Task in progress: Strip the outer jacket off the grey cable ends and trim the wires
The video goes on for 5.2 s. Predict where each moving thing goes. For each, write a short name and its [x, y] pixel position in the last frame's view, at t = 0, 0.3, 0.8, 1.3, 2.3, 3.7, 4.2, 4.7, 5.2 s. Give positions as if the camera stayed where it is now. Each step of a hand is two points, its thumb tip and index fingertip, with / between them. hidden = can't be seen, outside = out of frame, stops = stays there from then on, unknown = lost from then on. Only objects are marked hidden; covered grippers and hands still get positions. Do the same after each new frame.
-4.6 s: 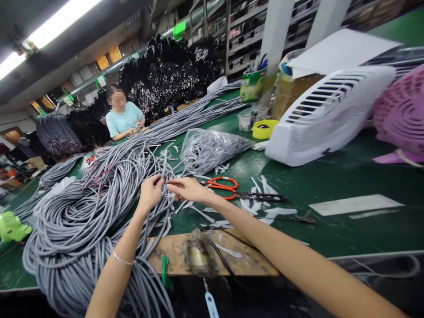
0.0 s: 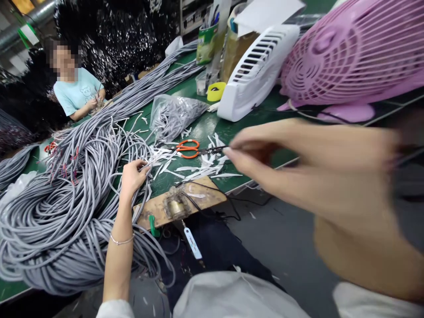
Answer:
grey cable: [145, 166] [147, 167] [143, 167] [137, 161] [145, 163] [147, 155] [138, 152] [147, 154] [147, 153]
left hand: [148, 167]/[149, 166] [149, 167]/[150, 166] [144, 166]/[147, 164] [135, 162]/[137, 160] [143, 164]/[146, 163] [145, 161]/[147, 154] [141, 154]/[140, 147] [151, 154]/[146, 144] [147, 151]/[149, 154]
right hand: [228, 155]/[220, 151] [229, 161]/[230, 164] [179, 141]/[177, 145] [149, 155]/[151, 162] [147, 157]/[157, 167] [151, 150]/[153, 160] [153, 145]/[157, 149] [147, 152]/[150, 155] [149, 152]/[151, 154]

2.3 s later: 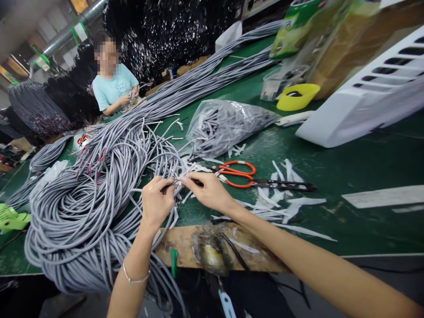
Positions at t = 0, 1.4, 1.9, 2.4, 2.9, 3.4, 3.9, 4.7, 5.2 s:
grey cable: [176, 182] [181, 175] [170, 170] [182, 176] [183, 175] [187, 174] [178, 166] [180, 174] [183, 178]
left hand: [173, 183]/[177, 183] [177, 181]/[181, 173] [174, 175]/[173, 163] [189, 181]/[182, 161] [185, 175]/[184, 174] [192, 181]/[195, 176] [181, 172]/[178, 164] [176, 179]/[180, 173] [180, 181]/[183, 175]
right hand: [181, 178]/[191, 191] [189, 171]/[188, 182] [193, 167]/[198, 172] [184, 176]/[185, 177] [186, 176]/[187, 177] [192, 160]/[199, 167] [201, 150]/[204, 152] [193, 172]/[192, 175] [186, 176]/[188, 184]

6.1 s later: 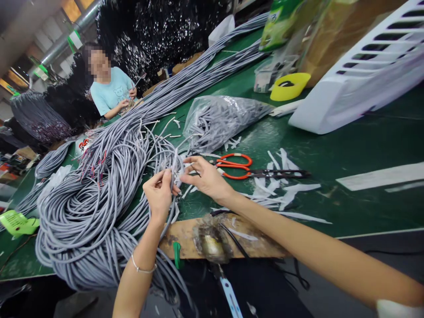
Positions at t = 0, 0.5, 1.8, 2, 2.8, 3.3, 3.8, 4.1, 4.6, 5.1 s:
grey cable: [174, 177] [177, 181] [183, 176] [184, 174] [166, 184] [181, 172] [185, 177] [188, 181] [188, 179] [183, 177]
thin dark pick tool: hidden [205, 169] [231, 155] [229, 162] [219, 197] [222, 178] [223, 186] [212, 174] [211, 176] [211, 177]
left hand: [171, 170]/[175, 174] [168, 167]/[170, 178] [182, 173]/[188, 180] [182, 172]/[187, 182] [147, 168]/[153, 175] [174, 181]/[178, 178] [181, 180]/[189, 179] [184, 184]/[191, 187] [181, 185]/[191, 182] [180, 182]/[187, 180]
right hand: [177, 178]/[185, 165] [180, 175]/[184, 178] [199, 150]/[196, 160] [188, 165]/[189, 169] [191, 181]/[184, 182] [192, 169]/[188, 171] [198, 174]/[197, 187] [190, 172]/[192, 180] [186, 170]/[201, 186] [186, 177]/[188, 180]

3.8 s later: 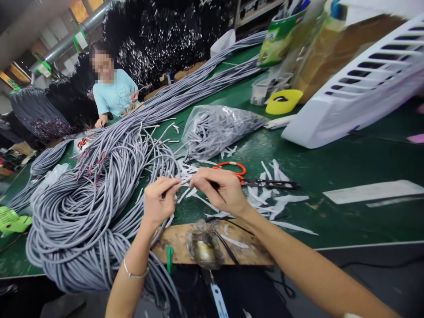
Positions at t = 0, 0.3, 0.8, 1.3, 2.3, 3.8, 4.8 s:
grey cable: [182, 182] [185, 186] [185, 185] [180, 182] [183, 183] [170, 171] [162, 178]
black metal snips: [272, 184] [272, 184] [272, 184] [272, 184] [272, 184] [272, 184] [169, 175]
thin dark pick tool: [218, 193] [208, 181] [207, 182] [206, 184] [217, 167] hidden hidden
left hand: [178, 184]/[185, 184] [180, 189]/[187, 192] [177, 190]/[188, 187] [177, 187]/[183, 185] [182, 188]/[183, 186] [167, 178]/[172, 170] [161, 177]/[166, 185]
right hand: [194, 180]/[193, 192] [187, 178]/[188, 186] [183, 175]/[197, 192] [183, 182]/[185, 185] [186, 171]/[190, 178] [196, 206]/[190, 202] [167, 177]/[168, 171]

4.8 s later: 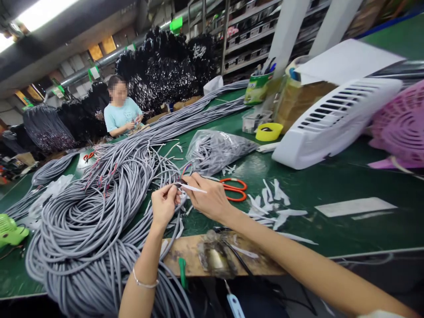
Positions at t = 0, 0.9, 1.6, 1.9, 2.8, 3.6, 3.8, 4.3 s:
grey cable: [178, 185] [186, 187] [179, 186] [183, 187] [191, 184] [183, 183] [180, 183] [184, 185]
orange-handled scissors: [231, 189] [231, 189] [231, 189] [231, 189] [231, 189] [230, 177] [219, 186] [212, 190]
black metal snips: [185, 182] [205, 178] [203, 184] [208, 182] [213, 181] [214, 211] stops
left hand: [178, 184]/[181, 193] [187, 192]/[189, 190] [183, 181]/[181, 183] [190, 187]/[182, 187] [193, 189]/[190, 183] [180, 187]/[184, 184] [178, 186]/[182, 184] [181, 188]/[186, 186]
right hand: [183, 185]/[181, 181] [189, 178]/[198, 190] [186, 184]/[187, 192] [188, 184]/[189, 189] [195, 185]/[201, 194] [229, 184]/[225, 180] [208, 184]/[211, 182] [197, 188]/[205, 191]

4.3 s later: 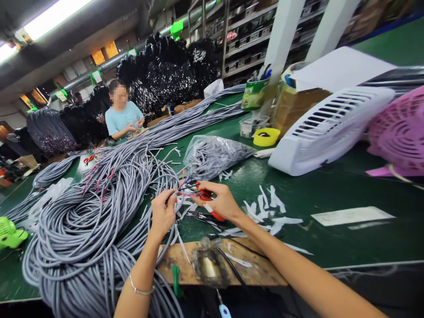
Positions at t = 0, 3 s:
orange-handled scissors: [205, 197] [233, 263]
left hand: [175, 194]/[180, 192] outside
right hand: [190, 195]/[199, 198] [202, 262]/[196, 255]

